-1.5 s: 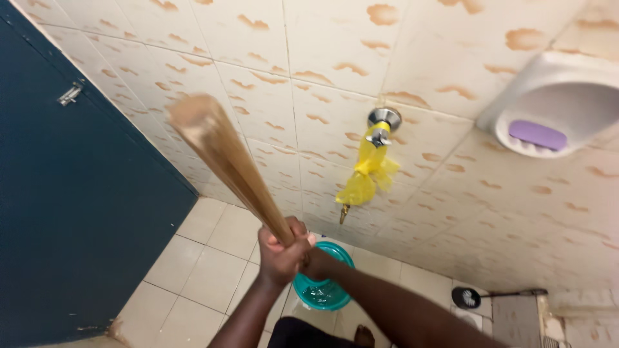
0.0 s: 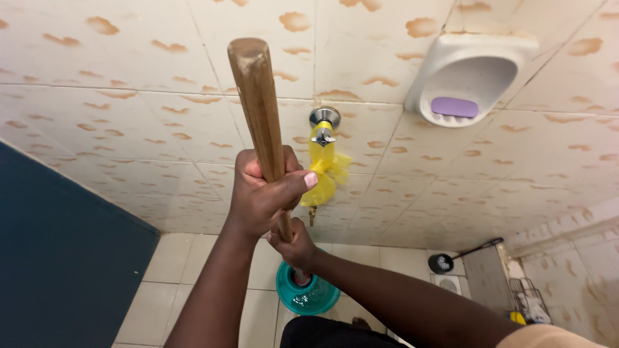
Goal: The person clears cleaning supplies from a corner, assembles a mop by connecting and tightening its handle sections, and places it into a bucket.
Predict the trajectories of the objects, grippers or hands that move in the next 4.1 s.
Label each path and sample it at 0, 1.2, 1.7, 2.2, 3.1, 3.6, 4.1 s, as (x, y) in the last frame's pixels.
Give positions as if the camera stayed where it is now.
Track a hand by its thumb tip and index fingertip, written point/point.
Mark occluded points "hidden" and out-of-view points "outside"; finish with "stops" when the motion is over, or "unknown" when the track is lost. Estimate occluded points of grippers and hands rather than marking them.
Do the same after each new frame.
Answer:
wooden-handled string mop: (284, 227) (270, 223) (270, 228) (276, 186) (267, 218) (173, 337) outside
left hand: (311, 176)/(288, 189) (269, 122)/(265, 161) (281, 156)/(268, 184) (298, 196)/(276, 200) (303, 223)/(290, 229) outside outside
right hand: (268, 237)/(278, 243) (255, 238)/(260, 237) (246, 236)/(248, 220) (258, 236)/(259, 215) (268, 268)/(268, 260) (207, 330)/(201, 320) outside

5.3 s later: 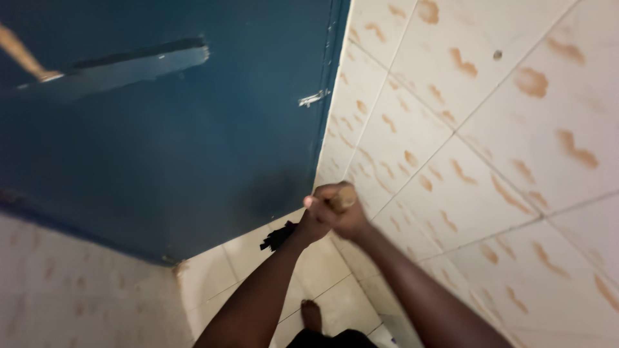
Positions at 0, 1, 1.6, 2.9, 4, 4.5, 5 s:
wooden-handled string mop: (338, 203) (271, 192) (299, 209) (377, 268) (356, 308) (426, 341) outside
left hand: (337, 207)/(339, 198) (278, 199)/(277, 199) (303, 225)/(299, 226) (376, 274)/(364, 276) (351, 287)/(344, 297) (417, 329)/(407, 334) (292, 345)/(289, 346)
right hand: (303, 201)/(319, 215) (264, 162)/(274, 168) (311, 177)/(317, 174) (400, 248)/(411, 258) (371, 323)/(397, 331) (438, 332)/outside outside

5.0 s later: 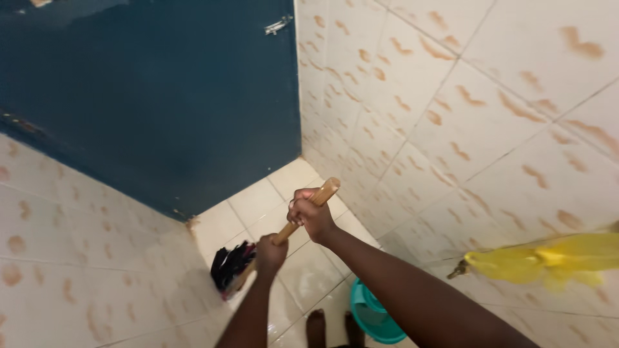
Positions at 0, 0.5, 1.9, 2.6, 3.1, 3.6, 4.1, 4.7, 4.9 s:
wooden-handled string mop: (284, 233) (310, 229) (321, 304) (390, 221) (315, 306) (267, 246) (296, 157) (296, 154) (273, 183)
left hand: (284, 235)/(282, 238) (316, 222)/(317, 229) (319, 288)/(321, 294) (396, 247)/(392, 236) (314, 292)/(311, 298) (271, 245)/(270, 250) (303, 162)/(300, 166) (303, 168)/(299, 172) (276, 198)/(273, 199)
right hand: (294, 204)/(304, 212) (291, 211)/(314, 208) (320, 301)/(341, 295) (389, 244)/(404, 251) (339, 309)/(355, 308) (283, 252)/(295, 249) (307, 151)/(316, 151) (304, 127)/(312, 134) (284, 153)/(293, 157)

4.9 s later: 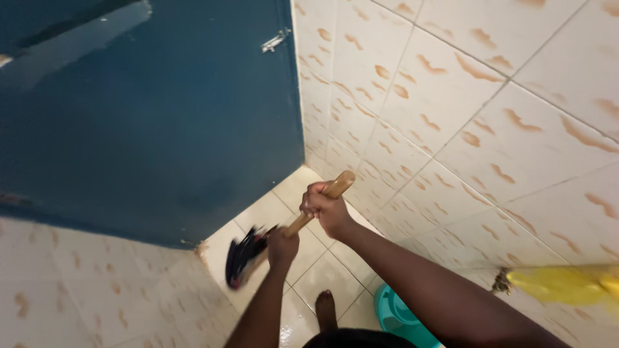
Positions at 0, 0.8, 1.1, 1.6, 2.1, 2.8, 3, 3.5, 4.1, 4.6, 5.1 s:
wooden-handled string mop: (295, 226) (467, 261) (466, 280) (362, 335) (454, 299) (450, 306) (398, 332) (364, 340) (366, 340) outside outside
left hand: (296, 233)/(292, 235) (450, 242)/(442, 251) (452, 275)/(443, 278) (353, 320)/(349, 320) (432, 281)/(427, 284) (434, 301)/(422, 301) (386, 317)/(377, 319) (388, 334)/outside outside outside (432, 339)/outside
right hand: (310, 202)/(321, 208) (512, 279)/(542, 279) (509, 284)/(530, 294) (389, 322)/(408, 329) (504, 321)/(533, 317) (492, 294)/(510, 308) (432, 336)/(443, 336) outside/(372, 316) (386, 321)/(396, 288) (419, 331)/(422, 314) outside/(436, 336)

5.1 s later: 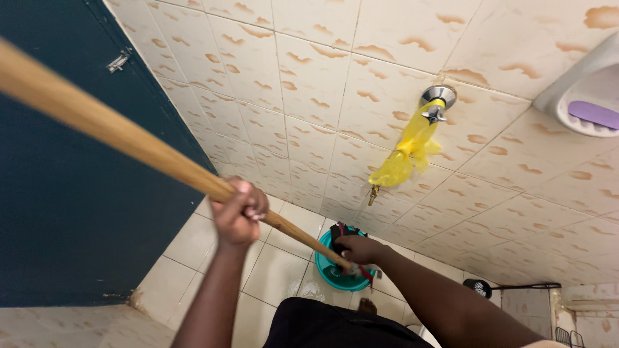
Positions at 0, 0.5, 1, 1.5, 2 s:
wooden-handled string mop: (279, 222) (312, 231) (356, 219) (337, 226) (341, 245)
left hand: (244, 187)/(239, 203) (331, 231)/(326, 242) (372, 222)/(363, 231) (358, 232)/(346, 240) (366, 244)/(354, 254)
right hand: (342, 255)/(336, 244) (351, 236)/(342, 226) (364, 228)/(353, 217) (375, 238)/(361, 226) (385, 252)/(372, 241)

